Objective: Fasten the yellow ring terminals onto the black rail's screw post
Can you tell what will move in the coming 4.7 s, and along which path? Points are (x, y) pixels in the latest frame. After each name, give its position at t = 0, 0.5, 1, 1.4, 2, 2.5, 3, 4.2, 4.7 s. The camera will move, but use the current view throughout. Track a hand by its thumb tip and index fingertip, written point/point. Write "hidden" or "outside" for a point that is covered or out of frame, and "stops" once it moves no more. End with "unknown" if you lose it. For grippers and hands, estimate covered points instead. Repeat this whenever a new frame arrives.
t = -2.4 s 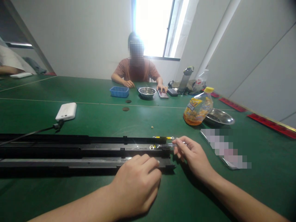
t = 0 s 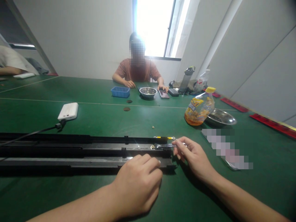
right hand: (174, 139)/(173, 147) (175, 140)/(173, 148) (176, 139)/(174, 147) (175, 139)/(173, 147) (174, 139)/(173, 148) (172, 141)/(170, 147) (169, 145)/(165, 147) (172, 146)/(165, 146) (172, 147)/(167, 148)

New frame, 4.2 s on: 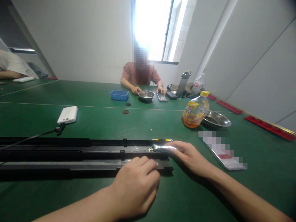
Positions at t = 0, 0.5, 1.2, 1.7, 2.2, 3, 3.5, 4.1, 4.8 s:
small silver wrench: (167, 148) (167, 149) (164, 145) (165, 149) (164, 141) (163, 143) (164, 140) (160, 139) (161, 141)
right hand: (168, 148)/(163, 148) (169, 149)/(164, 150) (165, 141)/(168, 147) (165, 145)/(169, 154) (163, 138)/(168, 142) (161, 140)/(169, 146) (163, 139)/(169, 144) (157, 139)/(162, 143) (159, 137)/(165, 144)

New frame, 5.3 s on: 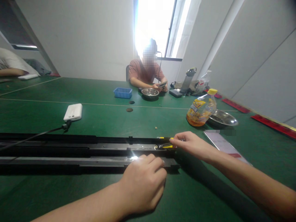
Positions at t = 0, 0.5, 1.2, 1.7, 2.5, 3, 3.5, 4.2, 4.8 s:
small silver wrench: (170, 144) (170, 145) (171, 145) (170, 139) (166, 136) (168, 139) (170, 145) (170, 148) (171, 139)
right hand: (168, 141)/(176, 149) (167, 143)/(178, 151) (166, 144)/(180, 153) (169, 136)/(173, 141) (163, 134)/(169, 138) (166, 136)/(175, 143) (167, 143)/(179, 152) (167, 146)/(184, 153) (177, 129)/(178, 138)

